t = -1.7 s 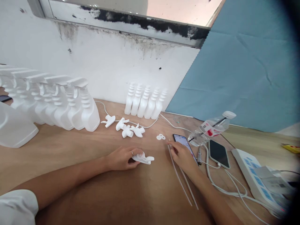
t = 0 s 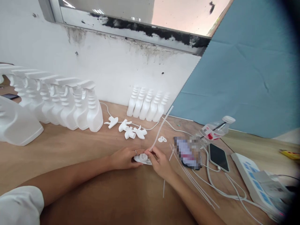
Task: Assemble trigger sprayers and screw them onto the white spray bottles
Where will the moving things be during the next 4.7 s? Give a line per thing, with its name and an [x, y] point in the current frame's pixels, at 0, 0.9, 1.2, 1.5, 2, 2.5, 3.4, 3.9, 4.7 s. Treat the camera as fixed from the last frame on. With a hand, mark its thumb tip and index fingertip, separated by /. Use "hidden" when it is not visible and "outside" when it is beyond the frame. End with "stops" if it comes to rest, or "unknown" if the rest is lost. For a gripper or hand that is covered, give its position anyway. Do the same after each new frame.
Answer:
white trigger sprayer head: [142, 159] [144, 157] [149, 161] [155, 150] [276, 124] outside [183, 132] [167, 122] [169, 128]
thin plastic dip tube: [160, 129] [149, 133] [157, 134] [176, 125] [199, 121] [220, 116] hidden hidden hidden
white spray bottle: [132, 104] [132, 104] [132, 104] [132, 104] [132, 102] [137, 107] [157, 157] [156, 156] [155, 160]
left hand: [141, 164]/[148, 153] [142, 163]/[146, 151] [145, 166]/[149, 142] [149, 136]/[150, 123] [132, 108]/[131, 98] [127, 114]/[134, 105] [162, 158]/[158, 137] [158, 127]/[165, 115] [159, 131]/[171, 122]
right hand: [146, 152]/[146, 156] [166, 153]/[161, 157] [166, 158]/[155, 152] [161, 147]/[154, 143] [245, 120]/[235, 110] outside/[280, 114] [165, 132]/[164, 131] [167, 137]/[157, 128] [163, 138]/[159, 130]

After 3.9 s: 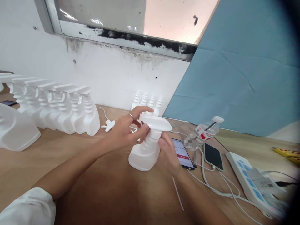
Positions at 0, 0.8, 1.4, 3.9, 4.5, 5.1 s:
white trigger sprayer head: [156, 122] [157, 128] [159, 129] [9, 94] stops
white spray bottle: [144, 154] [142, 156] [144, 157] [34, 132] stops
left hand: [148, 127]/[154, 116] [149, 131]/[159, 123] [149, 132]/[159, 123] unknown
right hand: [157, 137]/[148, 129] [153, 137]/[151, 131] [154, 137]/[150, 134] [146, 157]/[144, 150] [148, 155]/[146, 145] [151, 153]/[150, 153]

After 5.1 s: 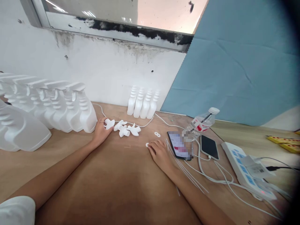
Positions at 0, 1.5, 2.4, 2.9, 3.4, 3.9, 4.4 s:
white trigger sprayer head: [109, 124] [137, 157] stops
thin plastic dip tube: [168, 156] [168, 156] [168, 156] [173, 176] [174, 173] [163, 174] [173, 151]
left hand: [113, 126]/[108, 118] [135, 162]/[140, 157] [134, 162]/[137, 155] [134, 161]/[137, 154] [134, 160]/[137, 154] [133, 160]/[139, 150] [134, 160]/[139, 150]
right hand: [149, 147]/[148, 147] [141, 163]/[137, 155] [142, 162]/[138, 152] [164, 146]/[162, 140] [164, 149]/[158, 140] [158, 153]/[154, 143] [156, 144]/[154, 139]

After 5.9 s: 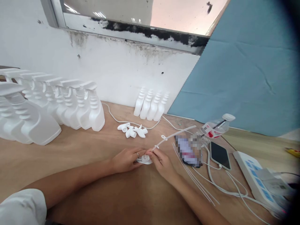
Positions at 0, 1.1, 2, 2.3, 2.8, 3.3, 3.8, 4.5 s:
white trigger sprayer head: [145, 160] [151, 164] outside outside outside [200, 117] [173, 119] [163, 122]
thin plastic dip tube: [172, 136] [161, 129] [238, 109] [220, 111] [231, 114] hidden hidden hidden
white spray bottle: [139, 104] [139, 104] [135, 101] [139, 107] [136, 106] [160, 135] [155, 151] [152, 153]
left hand: [141, 163]/[150, 153] [153, 160]/[157, 141] [131, 109]/[131, 99] [132, 113]/[137, 103] [127, 112]/[133, 103] [143, 140]/[154, 131] [147, 153]/[153, 141] [155, 120]/[162, 114]
right hand: [148, 152]/[146, 157] [159, 160]/[148, 156] outside outside outside [183, 125]/[179, 119] [170, 127]/[162, 127] [160, 133]/[153, 131]

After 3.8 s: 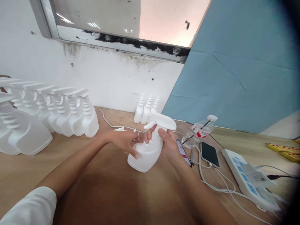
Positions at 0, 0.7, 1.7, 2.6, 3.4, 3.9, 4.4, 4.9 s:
white trigger sprayer head: [161, 122] [150, 126] [152, 127] [152, 128] [155, 128] [154, 129] [147, 129] [143, 135]
white spray bottle: [145, 153] [140, 155] [141, 157] [141, 157] [144, 159] [144, 160] [139, 162] [137, 167]
left hand: [139, 156]/[145, 144] [143, 124]/[149, 118] [143, 124]/[150, 118] [143, 126]/[150, 119] [147, 137]/[151, 116] [148, 157]/[145, 143] [145, 158]/[138, 147] [142, 163]/[134, 151]
right hand: [158, 129]/[152, 130] [149, 136]/[143, 135] [151, 136]/[144, 134] [153, 137]/[145, 134] [143, 141]/[139, 137] [151, 141]/[138, 137] [161, 141]/[140, 143] [162, 147]/[138, 148]

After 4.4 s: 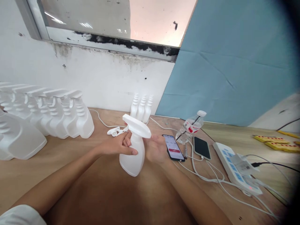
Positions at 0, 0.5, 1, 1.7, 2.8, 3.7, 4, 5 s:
white trigger sprayer head: [137, 126] [134, 131] [133, 132] [1, 111] outside hidden hidden hidden
white spray bottle: [132, 158] [130, 162] [129, 163] [38, 144] [43, 139] stops
white trigger sprayer head: [113, 131] [113, 131] [113, 131] [113, 131] [113, 131] [113, 129] [126, 143] [132, 146]
small white ring gasket: hidden hidden hidden [146, 147] [145, 148] [135, 147] [136, 143] hidden
left hand: [138, 154]/[132, 144] [134, 159]/[128, 149] [132, 160]/[131, 149] [40, 137]/[26, 134] [53, 146]/[38, 140] [113, 132]/[115, 129] [128, 148]/[127, 143] [132, 153]/[135, 150]

